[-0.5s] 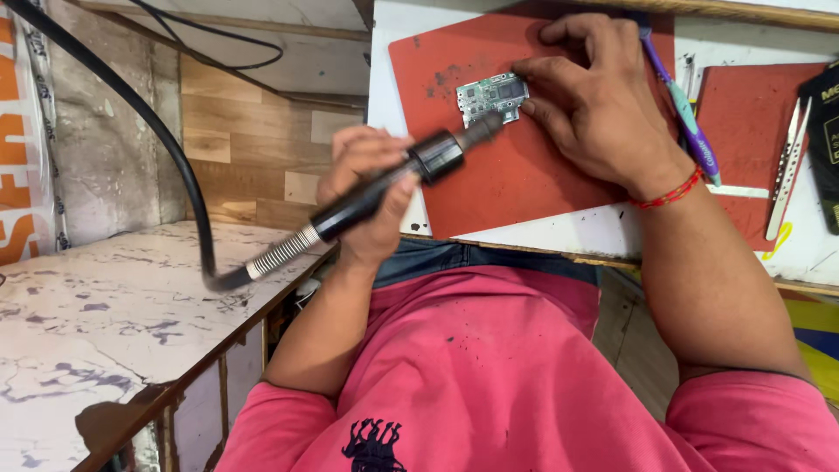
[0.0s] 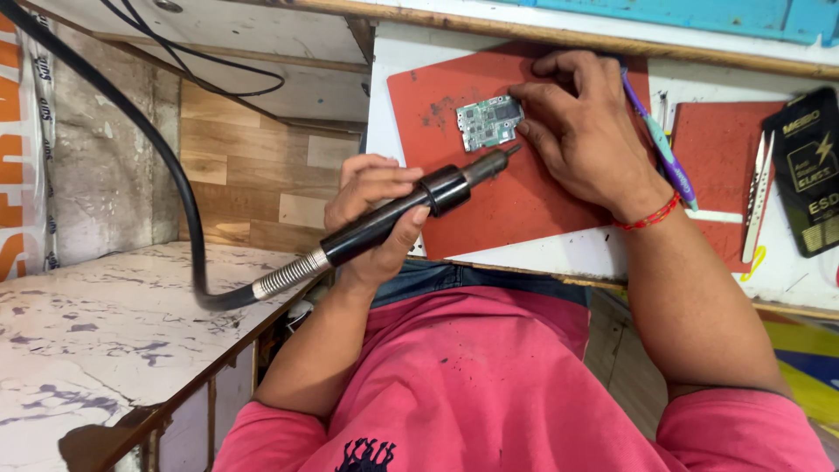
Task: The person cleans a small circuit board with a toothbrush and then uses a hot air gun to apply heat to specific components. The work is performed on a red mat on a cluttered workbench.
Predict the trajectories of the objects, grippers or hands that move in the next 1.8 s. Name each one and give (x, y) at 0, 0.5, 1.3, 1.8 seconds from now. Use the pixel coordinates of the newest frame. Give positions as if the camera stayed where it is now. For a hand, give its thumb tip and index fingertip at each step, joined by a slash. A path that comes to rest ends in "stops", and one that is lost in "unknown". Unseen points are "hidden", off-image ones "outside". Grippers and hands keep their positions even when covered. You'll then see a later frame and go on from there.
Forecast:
black hot air gun with hose: (391, 220) (386, 223) (408, 181) outside
left hand: (425, 210)/(407, 190) (420, 210)/(400, 189) (380, 194)/(391, 171) outside
right hand: (523, 130)/(518, 97) (526, 134)/(520, 97) (481, 170)/(471, 119) (611, 219)/(643, 198)

